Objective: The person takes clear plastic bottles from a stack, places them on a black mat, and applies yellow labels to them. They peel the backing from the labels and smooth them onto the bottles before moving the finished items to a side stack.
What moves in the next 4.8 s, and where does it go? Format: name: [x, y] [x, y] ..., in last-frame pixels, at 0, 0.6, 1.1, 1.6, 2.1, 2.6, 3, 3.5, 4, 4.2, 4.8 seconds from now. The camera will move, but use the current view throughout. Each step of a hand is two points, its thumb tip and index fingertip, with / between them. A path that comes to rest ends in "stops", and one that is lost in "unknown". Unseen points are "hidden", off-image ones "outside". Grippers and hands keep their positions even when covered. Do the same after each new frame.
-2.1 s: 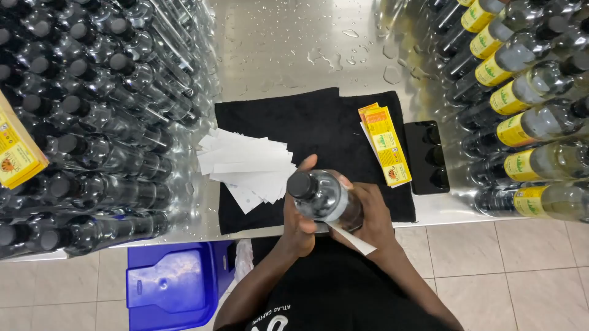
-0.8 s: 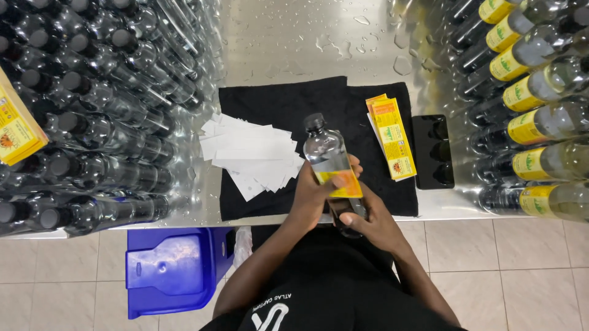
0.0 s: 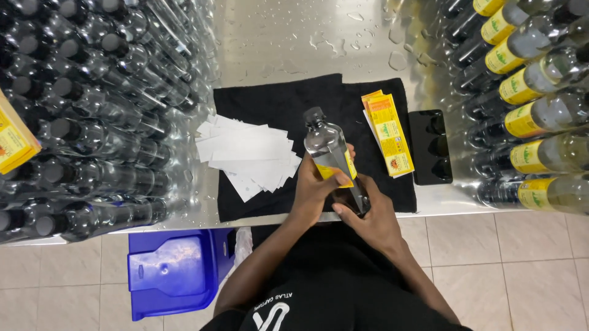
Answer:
clear plastic bottle with black cap: [335, 163] [336, 166] [331, 165] [328, 168] [348, 165] [376, 133] outside outside outside outside hidden
yellow label: [337, 174] [338, 171] [335, 170] [335, 172] [348, 170] [364, 142] outside hidden hidden hidden hidden
left hand: [352, 179]/[336, 142] [361, 187]/[348, 145] [341, 165]/[337, 131] [334, 161]/[331, 133] [361, 193]/[353, 165] [373, 184]/[340, 123] [301, 193]/[298, 170] [251, 197]/[251, 186] [251, 197]/[253, 188] [253, 198]/[255, 189] [234, 213]/[236, 206]
right hand: [333, 206]/[350, 179] [333, 203]/[356, 178] [328, 202]/[356, 173] [329, 204]/[359, 176] [344, 204]/[360, 175] [348, 159]/[368, 138] [411, 12]/outside outside outside outside [224, 82]/[215, 57]

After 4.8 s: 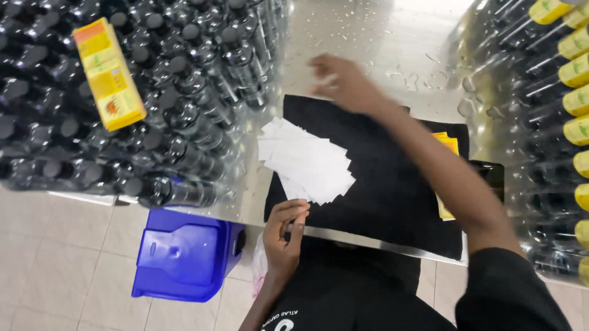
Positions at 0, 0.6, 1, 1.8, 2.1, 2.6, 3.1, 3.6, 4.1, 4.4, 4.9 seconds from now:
clear plastic bottle with black cap: [244, 69] [285, 73] [402, 124] [398, 181] [393, 177] [405, 182] stops
yellow label: [450, 179] [450, 179] [450, 179] [450, 179] [450, 179] [450, 179] [452, 177] [429, 206] [428, 219] [430, 229] [408, 223]
white label backing strip: hidden hidden hidden hidden hidden hidden hidden [437, 205] [436, 217] [438, 228] [418, 222]
left hand: [302, 216]/[306, 210] [294, 252]/[300, 248] [336, 247]/[343, 242] [375, 221]/[378, 205] [387, 199]/[375, 173] [396, 200]/[388, 176] [391, 205]/[385, 179] [414, 190]/[408, 178] [422, 209]/[424, 203] [425, 213]/[432, 203] [412, 197]/[405, 171]
right hand: [311, 90]/[309, 65] [271, 93]/[284, 67] [387, 137]/[413, 133] [384, 179]/[418, 159] [390, 186]/[403, 172] [414, 187]/[428, 175] [453, 200]/[456, 192] [464, 222]/[468, 212] [421, 216]/[430, 201] [451, 218]/[451, 213] [480, 232]/[460, 229]

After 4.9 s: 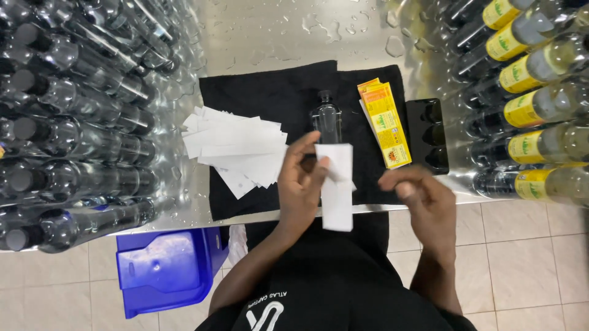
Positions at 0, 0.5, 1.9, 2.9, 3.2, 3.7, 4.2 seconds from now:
yellow label: [337, 187] [377, 162] [376, 154] [271, 169] [269, 169] [297, 162] [329, 162]
white label backing strip: [337, 187] [379, 163] [261, 135] [238, 133] stops
left hand: [324, 163]/[316, 135] [350, 201]/[360, 179] [228, 135]/[237, 134] [251, 162]/[243, 146] [246, 162]/[241, 149] [274, 153]/[270, 143] [306, 151]/[308, 142]
right hand: [400, 180]/[386, 180] [417, 174]/[414, 173] [426, 173]/[423, 167] [341, 167]/[350, 138] [311, 159]/[343, 124] [319, 163]/[341, 124] [350, 152]/[352, 154]

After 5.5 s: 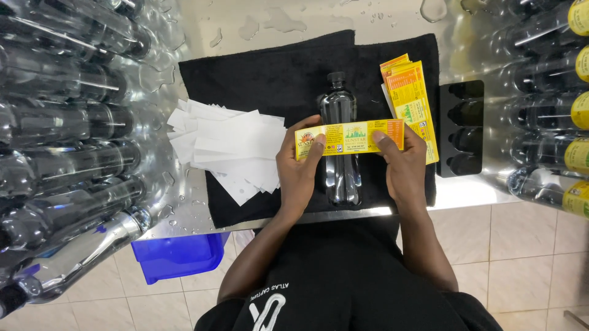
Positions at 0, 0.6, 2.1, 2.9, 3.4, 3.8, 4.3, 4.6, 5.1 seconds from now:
clear plastic bottle with black cap: [340, 141] [340, 141] [340, 141] [336, 143] [397, 166] [382, 165] [342, 195] [342, 198] [349, 189]
yellow label: [349, 138] [349, 136] [350, 134] [337, 134] [393, 179] [384, 193] [362, 232] [360, 228] [363, 199]
left hand: [325, 141]/[318, 119] [324, 138]/[318, 119] [326, 136]/[319, 119] [322, 135]/[312, 113] [332, 213]/[275, 175] [361, 212]/[359, 175] [296, 241]/[337, 150] [311, 245]/[311, 134] [383, 221]/[349, 135]
right hand: [374, 134]/[375, 128] [373, 130]/[374, 124] [374, 128]/[376, 120] [353, 157]/[363, 130] [386, 224]/[359, 188] [353, 195]/[386, 165] [338, 220]/[368, 183] [330, 241]/[348, 190] [364, 239]/[343, 217]

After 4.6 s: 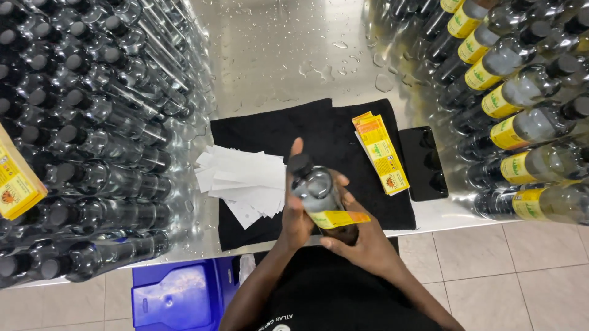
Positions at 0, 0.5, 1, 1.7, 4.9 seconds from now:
clear plastic bottle with black cap: [323, 200] [330, 196] [339, 191] [341, 194] hidden
yellow label: [337, 219] [337, 195] [341, 198] [348, 199] hidden
left hand: [292, 206]/[295, 143] [351, 206]/[325, 153] [364, 206]/[336, 155] [347, 188]/[336, 152] [238, 232]/[233, 217]
right hand: [318, 241]/[332, 203] [344, 236]/[329, 225] [345, 234]/[354, 194] [344, 226]/[367, 195] [278, 45]/[281, 21]

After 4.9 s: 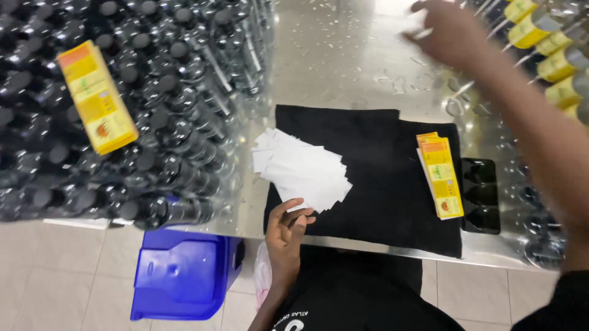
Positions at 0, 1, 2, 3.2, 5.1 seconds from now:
clear plastic bottle with black cap: [239, 53] [373, 87] [408, 179] [419, 182] [435, 174]
left hand: [302, 218]/[297, 203] [326, 252]/[328, 243] [388, 207]/[379, 182] [394, 211]/[394, 189] [362, 191]/[382, 153]
right hand: [374, 47]/[381, 25] [353, 101]/[368, 87] [387, 191]/[405, 178] [401, 201]/[416, 186] outside/[378, 262]

